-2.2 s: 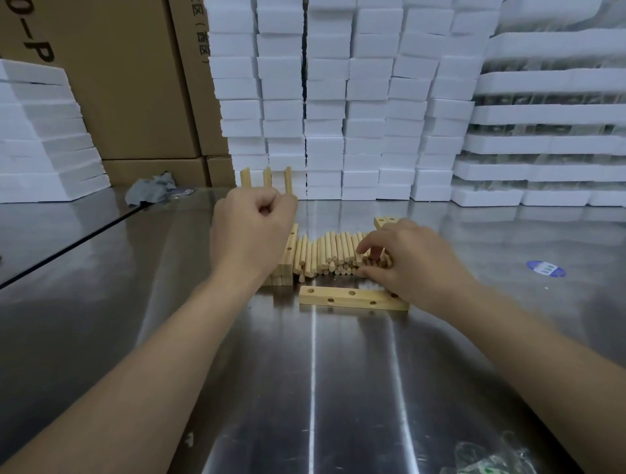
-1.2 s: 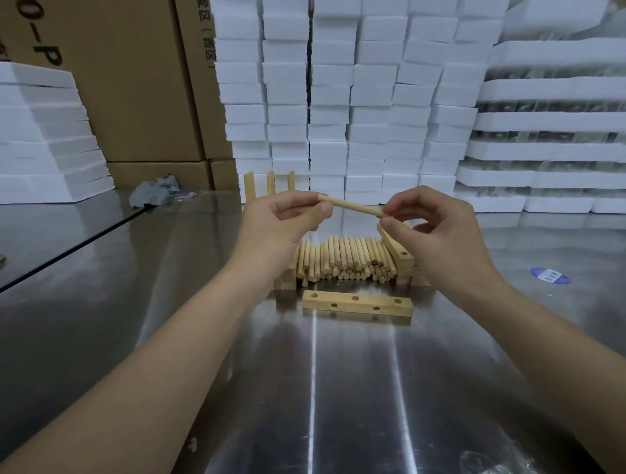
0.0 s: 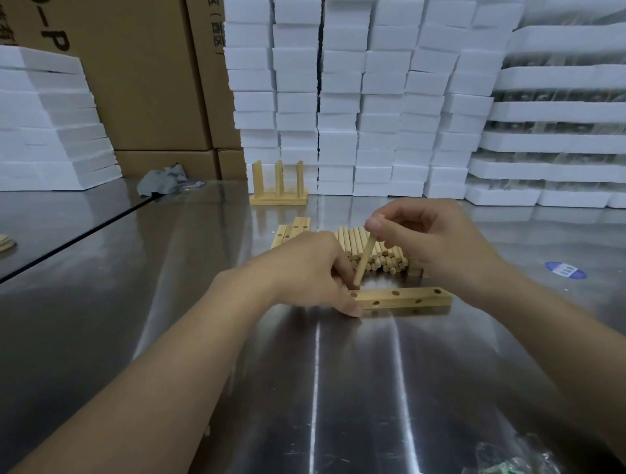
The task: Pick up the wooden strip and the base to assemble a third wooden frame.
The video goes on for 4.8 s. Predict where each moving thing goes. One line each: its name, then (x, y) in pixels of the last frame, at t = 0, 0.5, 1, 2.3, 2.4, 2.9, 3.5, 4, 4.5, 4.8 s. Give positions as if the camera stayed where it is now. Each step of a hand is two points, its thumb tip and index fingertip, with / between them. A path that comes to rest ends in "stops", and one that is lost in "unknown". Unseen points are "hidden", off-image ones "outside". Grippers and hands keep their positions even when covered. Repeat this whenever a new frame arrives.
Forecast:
wooden base bar with holes: (396, 298) (391, 299) (393, 301) (376, 303) (375, 305) (376, 300) stops
wooden dowel: (365, 258) (356, 269) (357, 266) (357, 266) (356, 266) (334, 266) stops
wooden dowel: hidden hidden hidden hidden hidden hidden (372, 247) (380, 199) (377, 197) (378, 245)
left hand: (365, 309)/(351, 299) (358, 307)/(345, 301) (357, 306)/(350, 300) (359, 308)/(340, 299) (357, 309)/(340, 299) (336, 306)/(328, 298) (335, 308)/(326, 300) (343, 197)/(337, 215) (347, 211)/(353, 212) (358, 225)/(351, 241)
right hand: (370, 220)/(369, 231) (349, 248)/(352, 256) (343, 268)/(353, 271) (342, 284)/(368, 286) (340, 283)/(369, 285) (387, 240)/(389, 234) (366, 248)/(367, 243) (409, 201)/(404, 192) (410, 177)/(396, 175) (380, 214)/(375, 226)

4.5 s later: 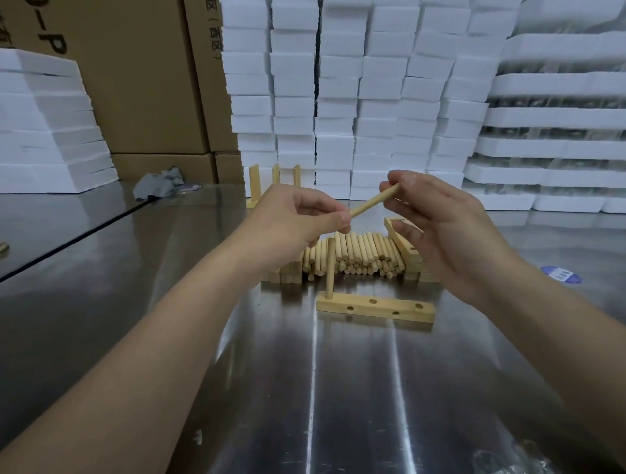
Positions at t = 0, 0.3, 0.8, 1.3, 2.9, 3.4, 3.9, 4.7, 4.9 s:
wooden base bar with holes: (376, 307) (376, 307) (371, 307) (334, 307) stops
wooden dowel: (331, 268) (331, 268) (325, 271) (323, 289) hidden hidden (296, 269) (287, 278) (287, 278)
wooden dowel: (374, 201) (375, 249) (371, 268) (370, 268) hidden hidden (343, 263) (332, 271) (332, 271)
left hand: (344, 214)/(349, 216) (354, 229)/(348, 246) (347, 234)/(331, 251) (355, 227)/(387, 222) (426, 234)/(430, 266) (424, 232)/(416, 273) (286, 215)/(298, 234) (304, 218)/(295, 268) (295, 214)/(289, 262)
right hand: (406, 181)/(392, 179) (376, 218)/(371, 230) (367, 245)/(364, 255) (365, 250)/(363, 257) unknown

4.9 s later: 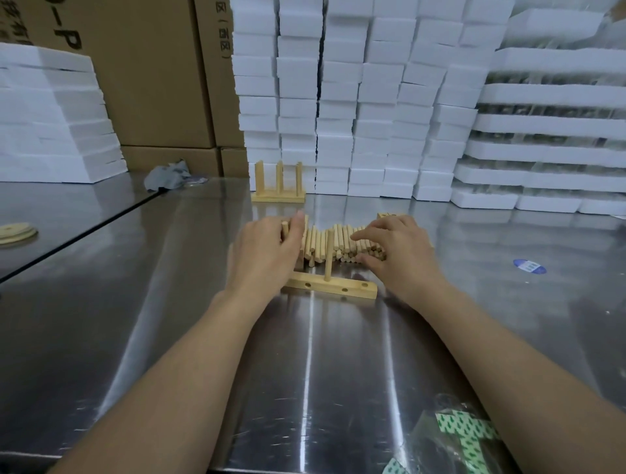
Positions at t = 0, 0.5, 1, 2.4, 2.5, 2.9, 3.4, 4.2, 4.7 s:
wooden dowel: hidden (361, 227) (361, 211) (350, 214) (351, 215) (353, 216) (350, 217) (344, 222) (356, 237)
left hand: (299, 209)/(293, 250) (294, 194)/(305, 235) (322, 208)/(330, 217) (320, 214)/(320, 206) (319, 216)/(321, 207) (320, 222)/(321, 212) (323, 221)/(323, 211) (315, 213)/(319, 204) (338, 220)/(334, 210)
right hand: (360, 253)/(354, 238) (366, 222)/(364, 223) (395, 215)/(396, 210) (377, 216)/(378, 207) (378, 216)/(379, 209) (383, 214)/(381, 208) (376, 215)/(375, 210) (370, 226)/(370, 230) (363, 250)/(362, 254)

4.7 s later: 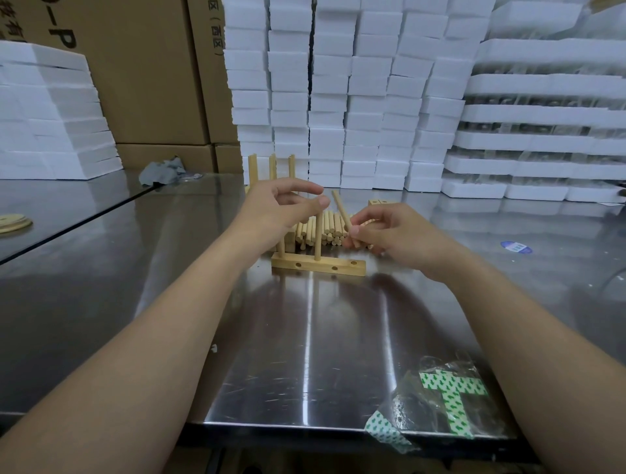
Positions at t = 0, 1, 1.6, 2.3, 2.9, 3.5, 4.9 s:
wooden base bar with holes: (319, 264) (319, 264) (319, 264) (319, 264) (319, 264) (316, 256) (253, 175)
wooden dowel: (282, 244) hidden hidden hidden hidden hidden (218, 153)
wooden dowel: (319, 236) (319, 236) (319, 236) (319, 236) (319, 236) (319, 236) (250, 157)
wooden dowel: (345, 217) (352, 229) (353, 232) (352, 232) (353, 234) hidden (280, 161)
left hand: (326, 198)/(322, 190) (322, 202)/(346, 183) (333, 223)/(358, 202) (314, 232)/(354, 204) (309, 224)/(336, 183) (287, 212)/(287, 222) (227, 183)/(233, 182)
right hand: (352, 230)/(352, 234) (353, 242)/(355, 248) (345, 223)/(348, 235) (345, 227)/(348, 239) (346, 226)/(355, 244) (360, 207)/(354, 214) (341, 202)/(337, 207)

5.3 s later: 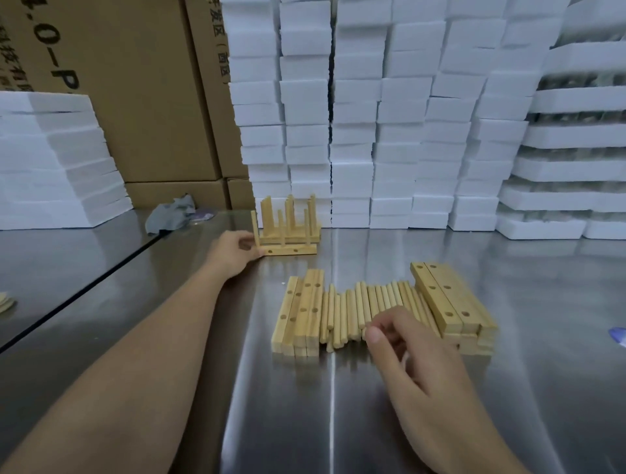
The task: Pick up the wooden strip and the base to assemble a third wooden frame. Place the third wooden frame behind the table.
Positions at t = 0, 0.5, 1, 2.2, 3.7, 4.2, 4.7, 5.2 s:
wooden base bar with holes: (285, 249) (287, 241) (285, 241) (289, 345) stops
wooden dowel: (255, 229) (264, 221) (262, 220) (261, 246) stops
wooden dowel: (282, 228) (285, 222) (285, 222) (284, 251) stops
wooden dowel: (307, 227) (307, 220) (307, 220) (311, 249) stops
wooden base bar with holes: (285, 313) (285, 313) (285, 313) (293, 300) (362, 329) (375, 404) (380, 405) (380, 405)
wooden dowel: hidden hidden hidden hidden hidden hidden (365, 326) (356, 298)
left hand: (265, 249)/(258, 240) (268, 240)/(259, 238) (252, 241)/(241, 229) (299, 288)/(287, 306) (344, 322)/(344, 304) (375, 364)/(353, 351) (372, 334)/(362, 306) (354, 281)/(354, 275)
right hand: (370, 334)/(367, 350) (370, 337)/(374, 364) (367, 334)/(377, 364) (356, 339)/(365, 382) (393, 335)/(402, 323) (406, 398)/(416, 374) (403, 334)/(408, 344) (406, 329)/(411, 340)

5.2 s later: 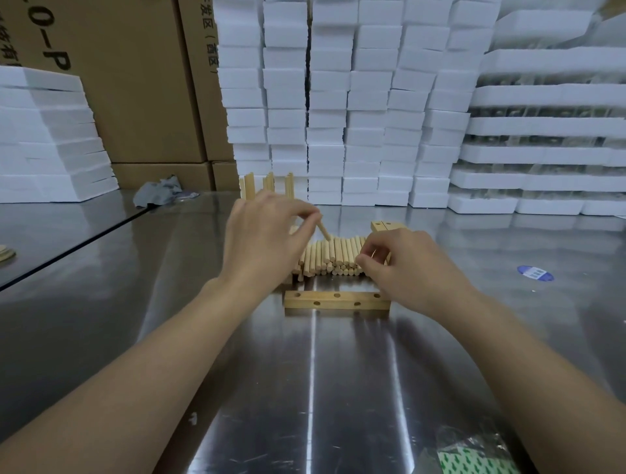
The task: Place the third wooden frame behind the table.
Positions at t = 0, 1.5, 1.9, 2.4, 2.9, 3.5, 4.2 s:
wooden dowel: (321, 228) (340, 243) (337, 251) (334, 236) (334, 221) (294, 264) (298, 271)
left hand: (319, 212)/(320, 211) (331, 222)/(335, 210) (334, 226)/(332, 221) (314, 207)/(317, 212) (304, 220)/(307, 222) (292, 230)/(289, 234) (310, 244)/(306, 245)
right hand: (360, 254)/(363, 262) (330, 268)/(348, 292) (328, 275)/(358, 300) (340, 255)/(350, 281) (363, 221)/(363, 220) (309, 295)/(304, 284) (312, 300)/(307, 288)

